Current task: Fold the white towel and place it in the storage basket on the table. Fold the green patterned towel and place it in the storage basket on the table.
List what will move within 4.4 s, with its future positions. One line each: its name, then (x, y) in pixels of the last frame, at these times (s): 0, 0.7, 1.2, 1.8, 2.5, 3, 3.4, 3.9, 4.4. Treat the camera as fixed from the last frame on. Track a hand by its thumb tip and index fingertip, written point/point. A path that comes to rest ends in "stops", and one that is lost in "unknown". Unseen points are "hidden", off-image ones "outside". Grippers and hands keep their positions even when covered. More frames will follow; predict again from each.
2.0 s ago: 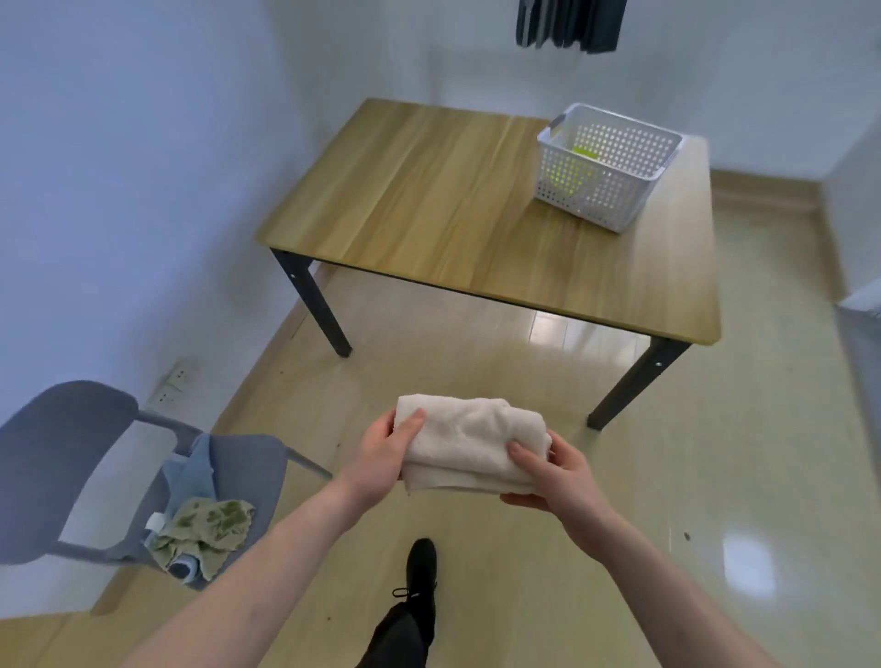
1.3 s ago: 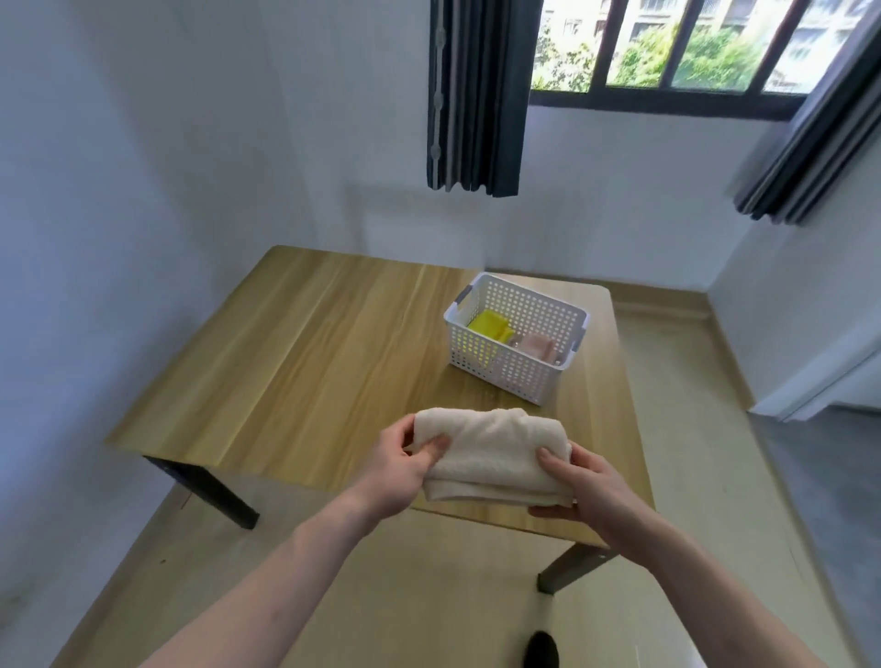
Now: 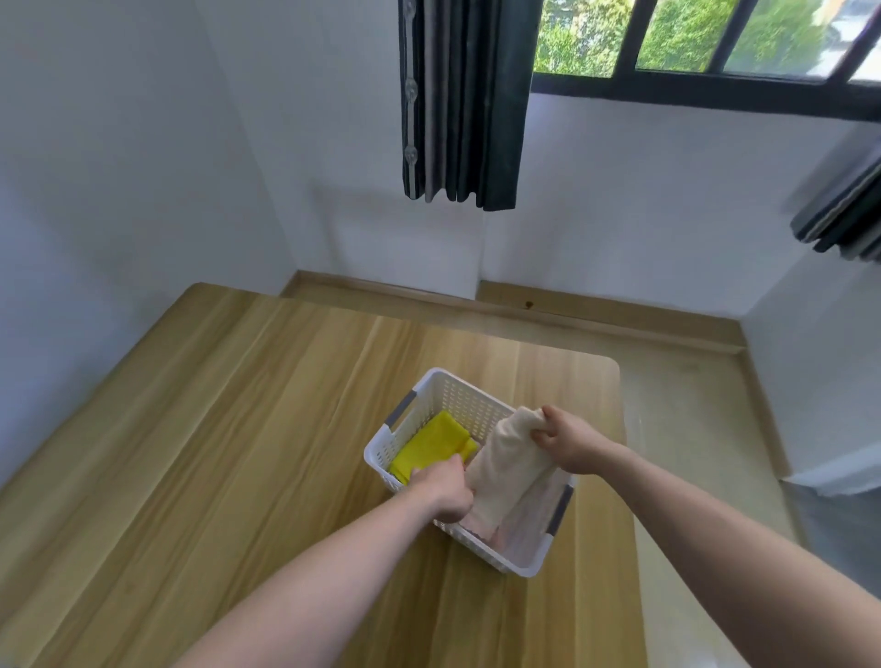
white towel: (504, 468) (495, 499) (499, 523) (499, 523) hidden hidden hidden hidden hidden
left hand: (468, 486)/(457, 472) (471, 496)/(469, 485) (419, 526)/(429, 509) outside unknown
right hand: (532, 428)/(538, 426) (523, 486)/(509, 472) (504, 516)/(490, 489) outside unknown

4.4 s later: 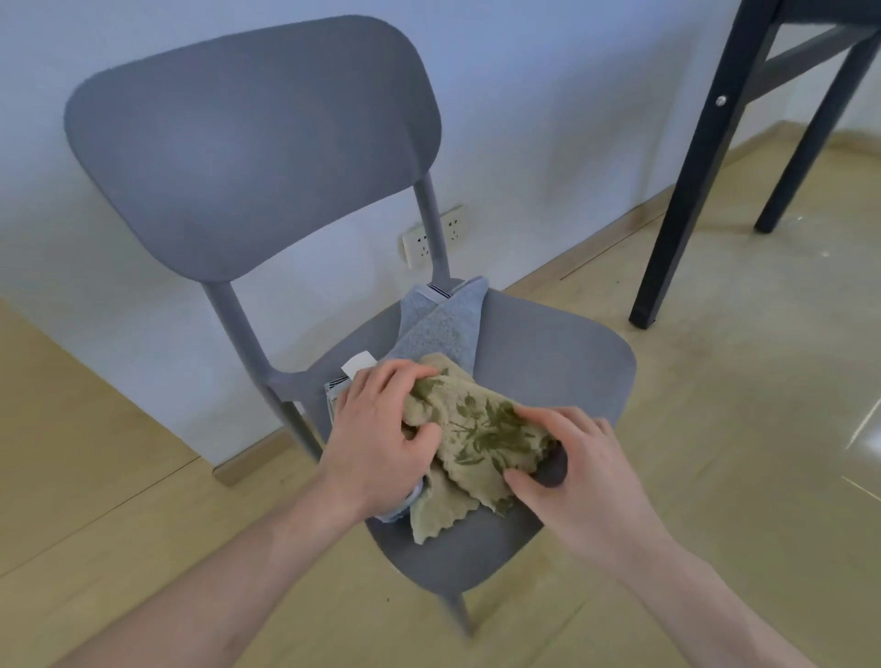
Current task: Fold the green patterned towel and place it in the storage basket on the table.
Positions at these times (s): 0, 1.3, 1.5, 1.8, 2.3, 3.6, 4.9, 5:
green patterned towel: (468, 441) outside outside outside outside outside outside outside
left hand: (429, 421)/(440, 374) outside outside outside outside outside outside outside
right hand: (509, 474)/(509, 408) outside outside outside outside outside outside outside

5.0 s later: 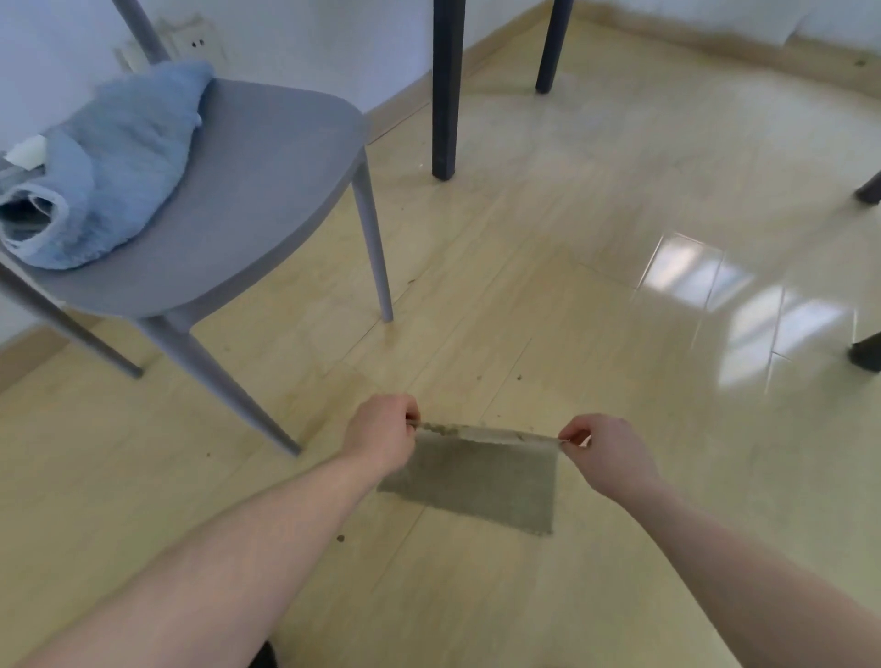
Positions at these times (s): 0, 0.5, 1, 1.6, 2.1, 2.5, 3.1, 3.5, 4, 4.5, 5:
green patterned towel: (478, 472) (475, 466) (476, 471) (497, 493) (470, 495) (456, 489) (458, 509) (458, 518) (464, 499) (460, 508) (457, 509)
left hand: (403, 420)/(419, 419) (402, 476)/(414, 476) (419, 500)/(440, 456) (439, 521)/(456, 477) (417, 536)/(436, 491) (413, 516)/(410, 474) (436, 487)/(430, 436) (435, 485)/(437, 475) (432, 490)/(440, 481) (436, 494)/(430, 492) (420, 504)/(423, 485)
right hand: (564, 443)/(560, 443) (539, 508)/(526, 506) (532, 487)/(571, 471) (560, 486)/(572, 468) (497, 475)/(526, 422) (440, 504)/(456, 439) (479, 479)/(500, 458) (488, 492)/(486, 478) (486, 505)/(488, 495) (483, 519)/(487, 519) (485, 524)/(487, 504)

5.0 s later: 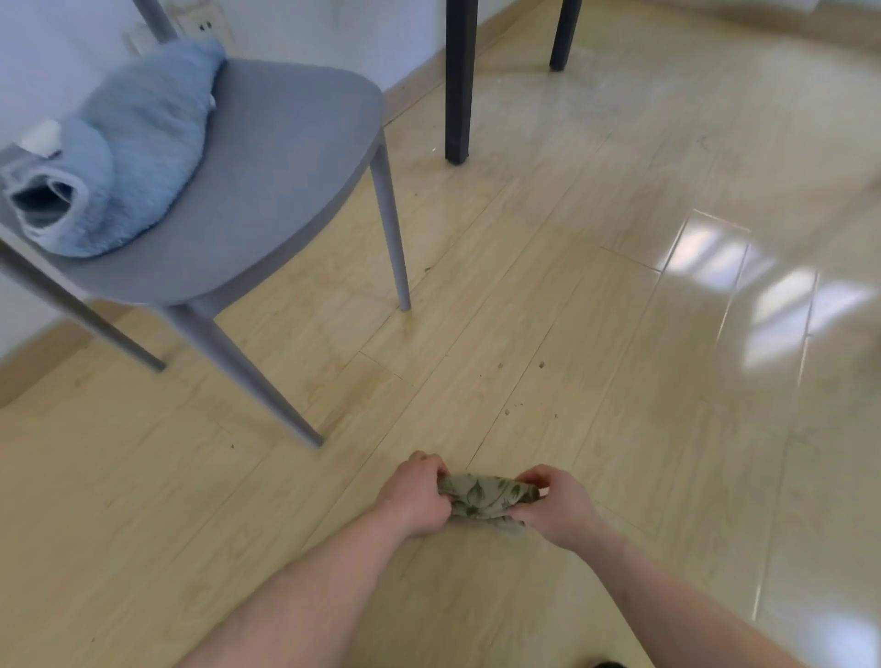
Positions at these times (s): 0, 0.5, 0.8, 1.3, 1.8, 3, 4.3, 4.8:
green patterned towel: (483, 497) (477, 421) (453, 310) (415, 212) outside hidden hidden outside
left hand: (445, 492)/(446, 472) (421, 397)/(416, 367) (380, 285)/(366, 245) (354, 216)/(334, 191) outside unknown
right hand: (513, 512)/(515, 491) (511, 421)/(528, 387) (509, 297)/(533, 257) (472, 207)/(473, 176) outside unknown

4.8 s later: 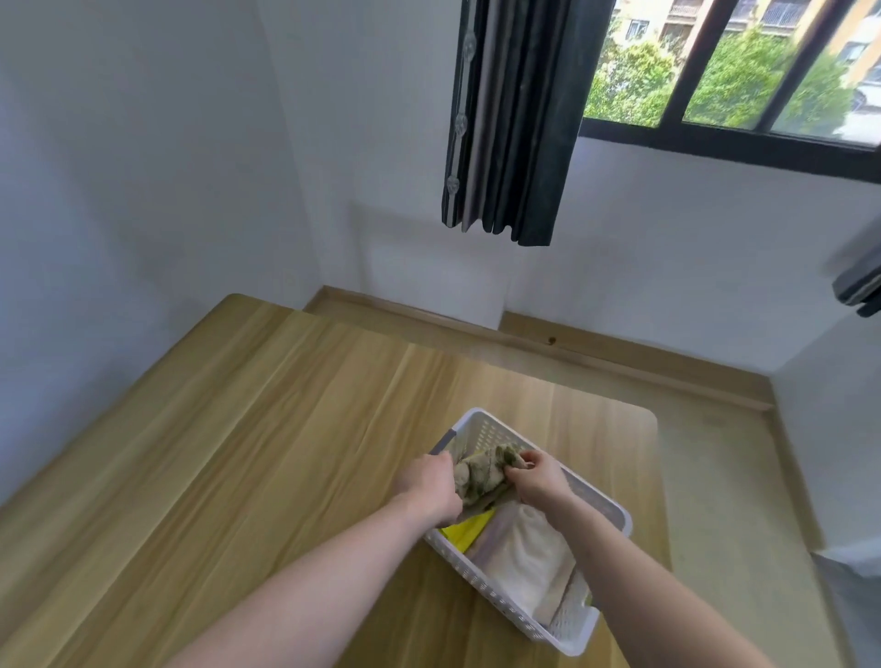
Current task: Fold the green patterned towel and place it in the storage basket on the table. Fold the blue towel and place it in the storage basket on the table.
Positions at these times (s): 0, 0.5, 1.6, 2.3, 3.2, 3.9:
green patterned towel: (483, 477) (470, 469) (467, 495) (467, 495) hidden hidden
left hand: (450, 495)/(446, 475) (433, 483)/(442, 476) (367, 667)/(368, 605) unknown
right hand: (507, 472)/(506, 467) (480, 468)/(483, 460) (502, 614)/(497, 572) outside unknown

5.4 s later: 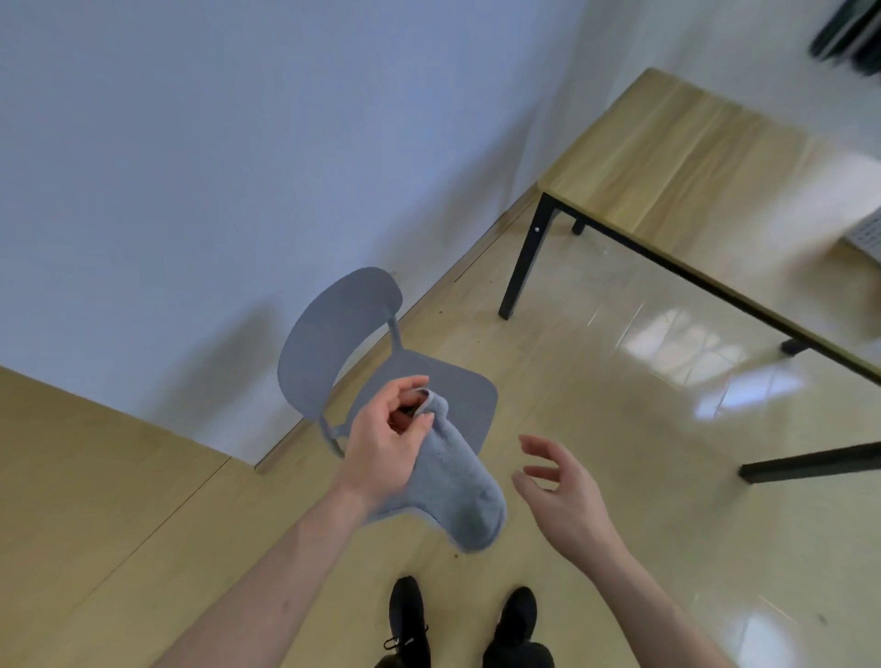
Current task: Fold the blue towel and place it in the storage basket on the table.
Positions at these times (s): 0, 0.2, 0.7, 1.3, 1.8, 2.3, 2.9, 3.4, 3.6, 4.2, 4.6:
blue towel: (443, 475) (442, 518) (423, 539) (523, 515) (548, 551) (630, 557) (550, 514) (539, 484) (535, 491) (559, 533) (544, 562)
left hand: (427, 412)/(429, 381) (431, 456)/(463, 420) (448, 520)/(483, 498) (476, 483)/(482, 470) (552, 482)/(541, 492) (675, 599)/(627, 597) (575, 485)/(576, 494) (547, 472)/(531, 446) (531, 467)/(530, 441) (583, 556)/(584, 534) (565, 566)/(566, 561)
right hand: (516, 470)/(519, 436) (523, 505)/(531, 458) (496, 542)/(482, 549) (560, 518)/(549, 547) (645, 528)/(629, 565) (710, 517)/(732, 555) (575, 570)/(571, 535) (550, 511)/(551, 523) (566, 494)/(561, 503) (592, 534)/(581, 534) (568, 604)/(566, 587)

